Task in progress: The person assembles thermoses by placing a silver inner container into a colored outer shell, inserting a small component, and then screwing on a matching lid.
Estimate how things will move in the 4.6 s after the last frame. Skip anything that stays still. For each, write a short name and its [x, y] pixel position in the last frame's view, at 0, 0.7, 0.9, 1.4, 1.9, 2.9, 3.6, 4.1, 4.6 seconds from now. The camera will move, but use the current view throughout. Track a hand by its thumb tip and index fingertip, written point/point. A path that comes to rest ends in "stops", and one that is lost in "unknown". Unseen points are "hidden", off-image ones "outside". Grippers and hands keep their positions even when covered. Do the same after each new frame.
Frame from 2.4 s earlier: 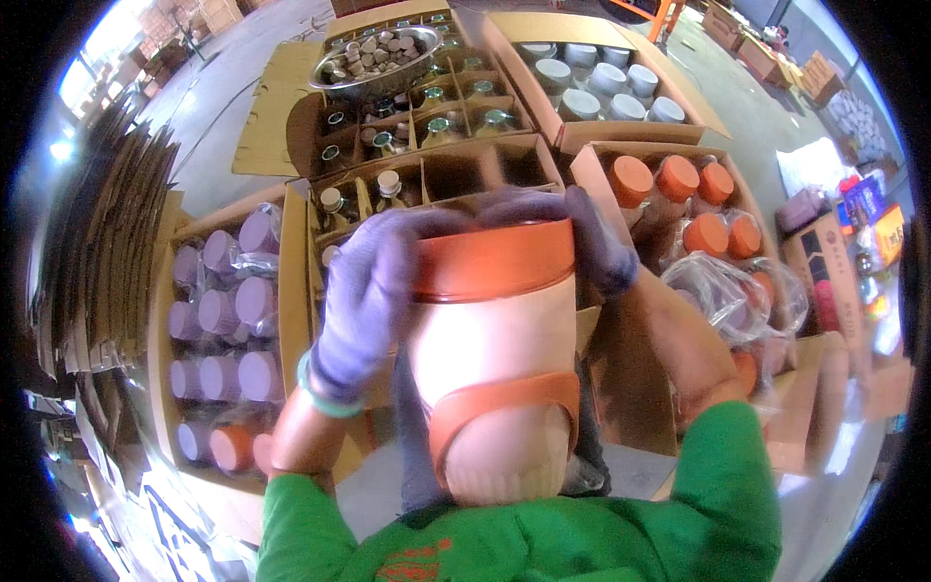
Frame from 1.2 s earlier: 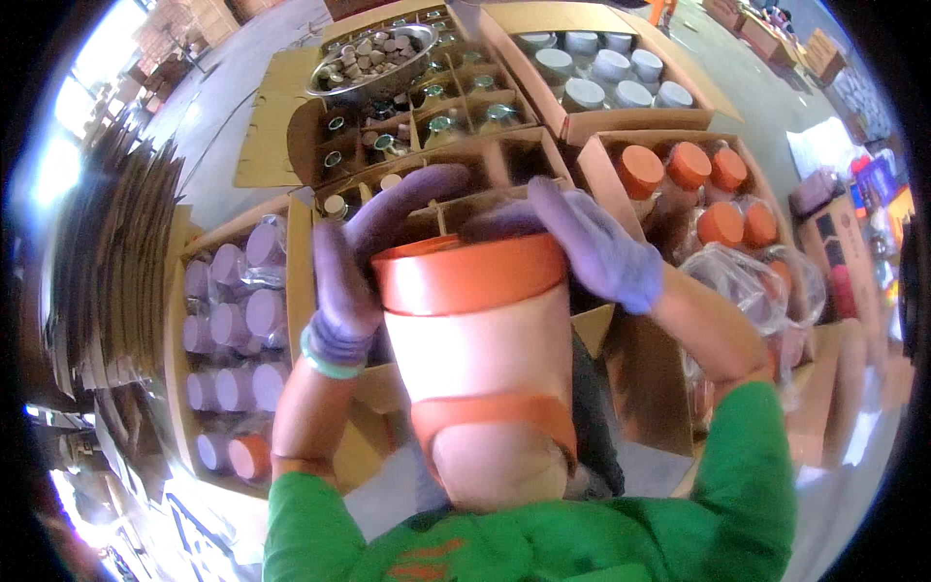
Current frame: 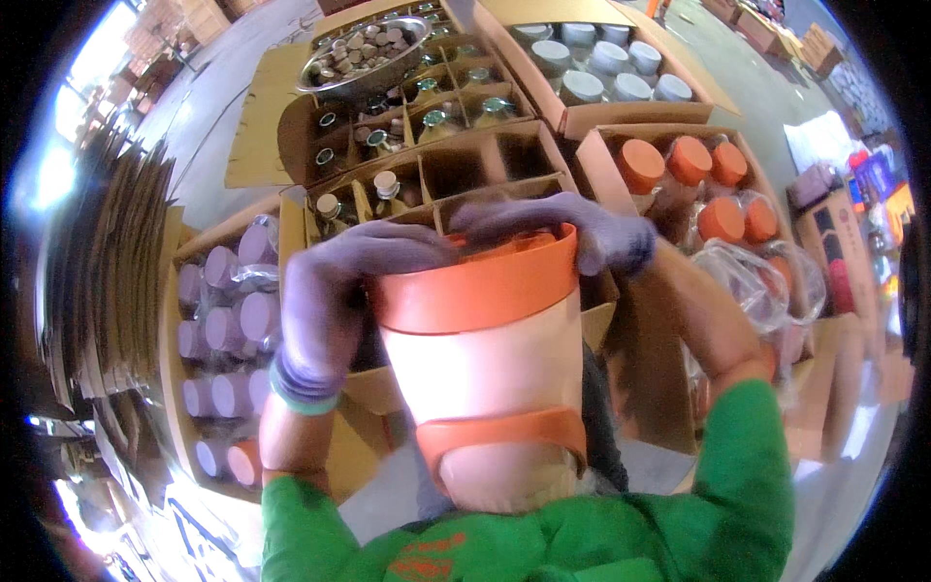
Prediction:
pink thermos with orange cap and base: [487, 364] [461, 381] [467, 394] [460, 390] [464, 370] [512, 458] [438, 459] [467, 377] [467, 377]
clear plastic bag: hidden [584, 482] [584, 482] [584, 482] [584, 482] [584, 482] [525, 305] [447, 178] [439, 234]
left hand: [356, 237]/[430, 261] [321, 256]/[373, 277] [323, 254]/[369, 283] [323, 250]/[372, 286] [330, 254]/[382, 273] [359, 496]/[429, 410] [267, 407]/[257, 367] [419, 181]/[391, 117] [330, 333]/[325, 294]
right hand: [541, 268]/[475, 228] [480, 279]/[447, 255] [450, 316]/[434, 276] [454, 291]/[444, 278] [481, 231]/[443, 235] [481, 371]/[429, 321] [547, 274]/[540, 266] [473, 176]/[447, 162] [609, 316]/[592, 306]

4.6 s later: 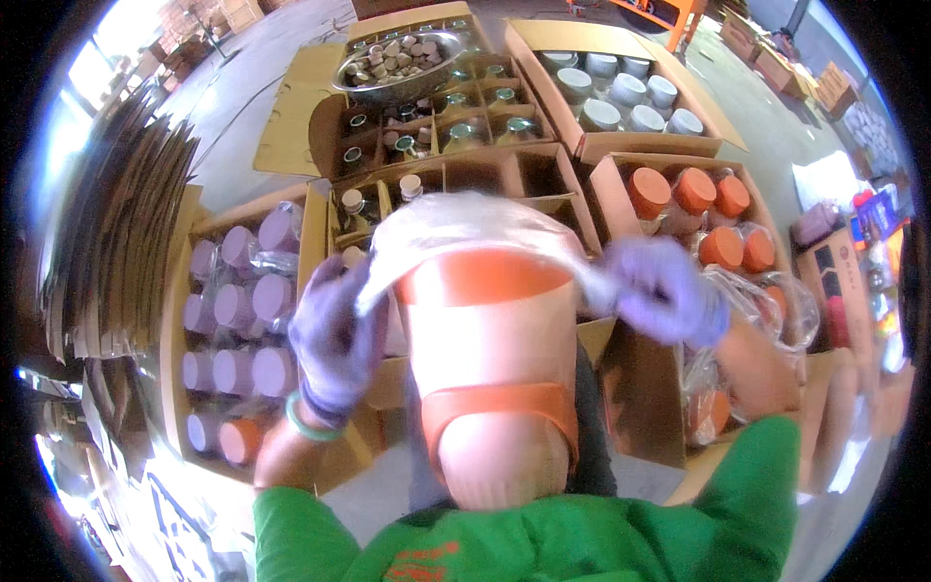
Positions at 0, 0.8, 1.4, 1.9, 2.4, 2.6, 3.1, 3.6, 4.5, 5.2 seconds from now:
pink thermos with orange cap and base: [492, 356] [484, 401] [479, 330] [453, 298] [447, 298] [384, 251] [166, 376] [208, 433] stops
clear plastic bag: [473, 230] [492, 336] [475, 285] [467, 273] [474, 269] [417, 253] [178, 409] hidden hidden hidden
purple thermos shell: [205, 433] [205, 433] [205, 433] [205, 433] [228, 422] [193, 429] [115, 512] [138, 513] [412, 338] [521, 329]
clear plastic bag: hidden hidden [227, 420] [227, 420] [224, 426] [222, 429] [122, 491] [173, 521] [527, 363] [450, 374]
left hand: [368, 296]/[370, 262] [486, 545]/[446, 494] [326, 469]/[290, 424] [263, 431]/[266, 428] [264, 395]/[265, 386] [210, 410]/[203, 400] [87, 502]/[78, 485] [136, 508]/[132, 497] [315, 368]/[330, 314] [413, 374]/[410, 356]
right hand: [617, 309]/[603, 300] [568, 487]/[552, 470] [522, 373]/[519, 343] [479, 322]/[480, 307] [468, 310]/[469, 304] [420, 278]/[418, 274] [200, 387]/[195, 379] [195, 480]/[169, 440] [535, 413]/[559, 375] [665, 557]/[768, 573]

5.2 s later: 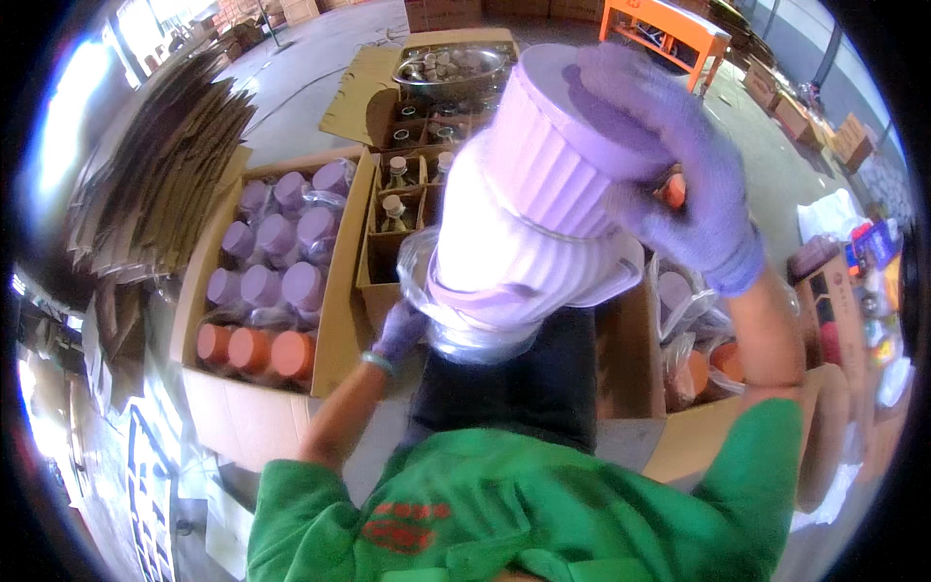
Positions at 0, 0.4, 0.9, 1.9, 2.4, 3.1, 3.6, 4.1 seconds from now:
purple thermos shell: [524, 226] [525, 273] [512, 265] [511, 242] [511, 261] stops
clear plastic bag: [458, 313] [449, 157] [507, 143] hidden hidden hidden hidden hidden
purple screw-on base lid: hidden [445, 165] [510, 174] [508, 165] [509, 169] [547, 166] [536, 145] hidden
silver glass inner container: [393, 215] [393, 215] [393, 215] [393, 215] [393, 215] [402, 213] [391, 185] [489, 79]
left hand: [427, 303]/[427, 290] [429, 203]/[430, 175] [487, 162]/[498, 130] [435, 135]/[487, 141] [461, 135]/[476, 126] [413, 222]/[396, 203] [395, 171]/[375, 154] [491, 137]/[504, 70]
right hand: [602, 194]/[599, 83] [616, 377]/[614, 341] [547, 157]/[541, 116] [546, 142]/[518, 151] [563, 144]/[531, 143] [572, 171]/[568, 176] [517, 159]/[520, 146] [537, 82]/[495, 82]

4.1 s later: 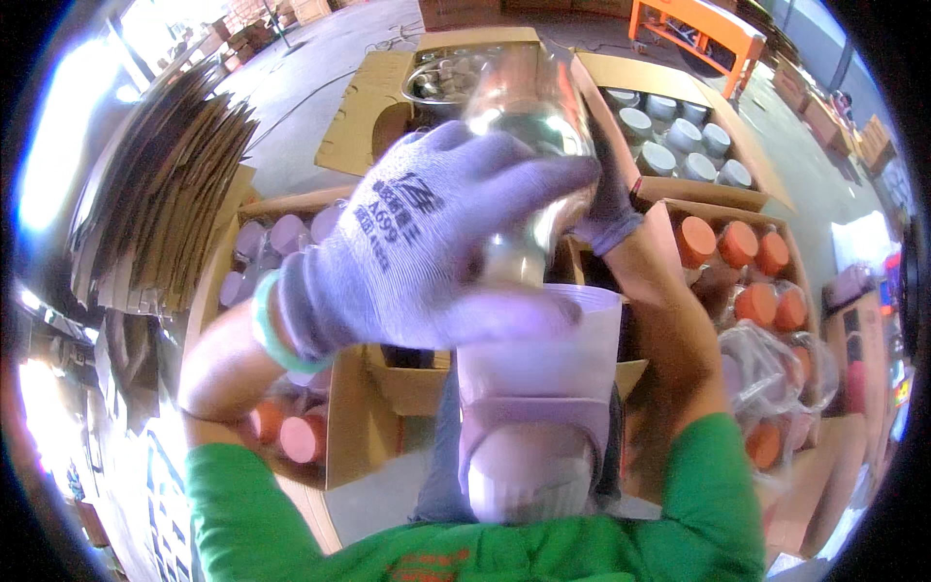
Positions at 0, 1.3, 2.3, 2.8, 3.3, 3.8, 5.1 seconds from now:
purple thermos shell: [535, 400] [535, 400] [535, 400] [535, 400] [535, 400] [549, 387] [543, 378]
purple screw-on base lid: hidden [559, 208] [580, 174] [558, 140] [565, 189] [562, 273] [559, 281]
silver glass inner container: [527, 153] [563, 293] [563, 293] [563, 293] [563, 293] hidden hidden
left hand: [532, 290]/[557, 148] [503, 180]/[511, 192] [542, 193]/[554, 128] [543, 164]/[524, 94] [437, 158]/[459, 121] [476, 231]/[526, 258] [463, 196]/[535, 207]
right hand: [591, 127]/[529, 124] [582, 216]/[589, 218] [608, 135]/[564, 92] [573, 177]/[565, 103] [632, 237]/[592, 158] [628, 296]/[578, 240] [643, 214]/[572, 230]

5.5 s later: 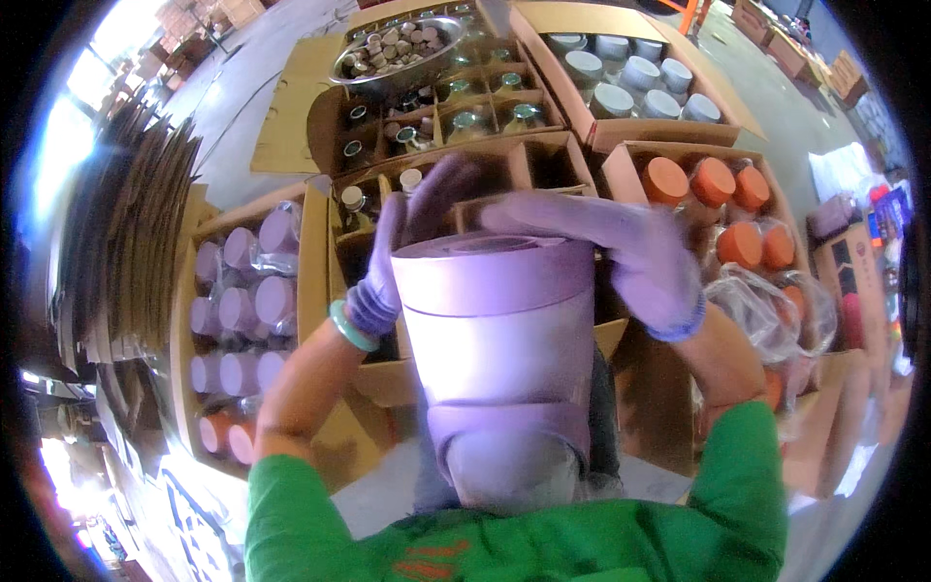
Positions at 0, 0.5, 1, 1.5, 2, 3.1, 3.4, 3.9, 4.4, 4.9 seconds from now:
purple thermos shell: [502, 378] [518, 370] [519, 379] [572, 415] [459, 451] [509, 379] [498, 381] [478, 398] [442, 343] [775, 208]
clear plastic bag: hidden hidden hidden hidden [593, 495] [483, 310] [487, 322] [483, 342] [457, 298] [856, 243]
purple screw-on base lid: [495, 274] [516, 260] [510, 275] [637, 300] [409, 368] [510, 296] [494, 273] hidden hidden hidden
left hand: [379, 180]/[456, 156] [325, 198]/[444, 129] [489, 227]/[509, 185] [530, 255]/[570, 227] [343, 347]/[343, 287] [443, 449]/[438, 422] [471, 522]/[467, 507] [446, 538]/[393, 454] [405, 502]/[381, 457] [391, 439]/[365, 393]
right hand: [625, 183]/[514, 196] [582, 159]/[519, 185] [536, 253]/[493, 230] [587, 299]/[633, 247] [568, 463]/[551, 443] [644, 428]/[640, 422] [595, 504]/[580, 489] [543, 535]/[535, 505] [466, 373]/[481, 345] [829, 244]/[825, 221]

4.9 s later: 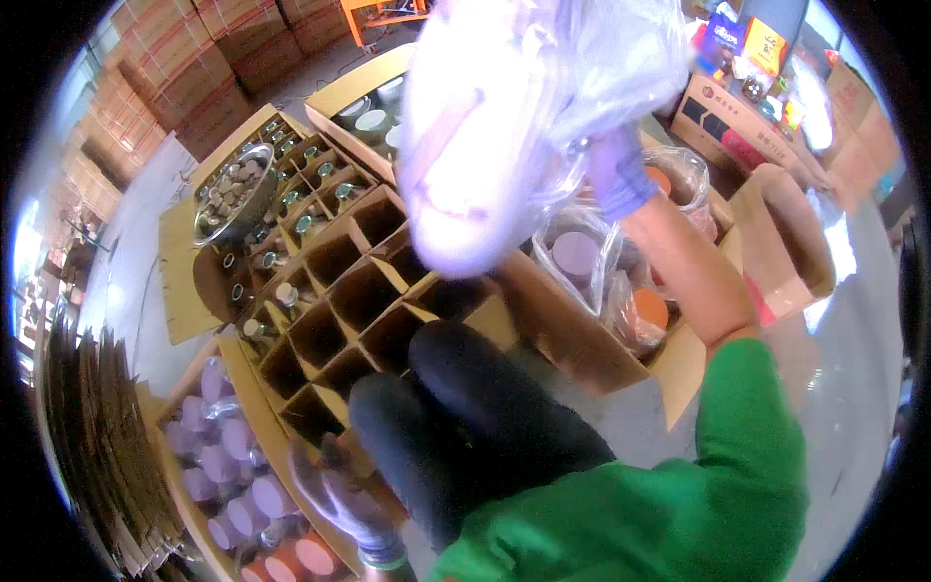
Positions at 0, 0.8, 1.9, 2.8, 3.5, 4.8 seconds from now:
purple thermos shell: [487, 131] [577, 257] stops
clear plastic bag: [560, 87] [585, 271] stops
bagged pink thermos shell with orange cap: [568, 174] [568, 174] [611, 195] [588, 167] [342, 322] [377, 363]
left hand: [331, 471]/[296, 445] [364, 429]/[354, 415] [375, 400]/[351, 379] [404, 396]/[371, 378] [392, 460]/[212, 356] [238, 375]/[240, 352]
right hand: [572, 110]/[561, 98] [546, 208]/[540, 208] [617, 186]/[611, 179] [617, 150]/[614, 145] [484, 280]/[467, 222] [578, 423]/[576, 390]

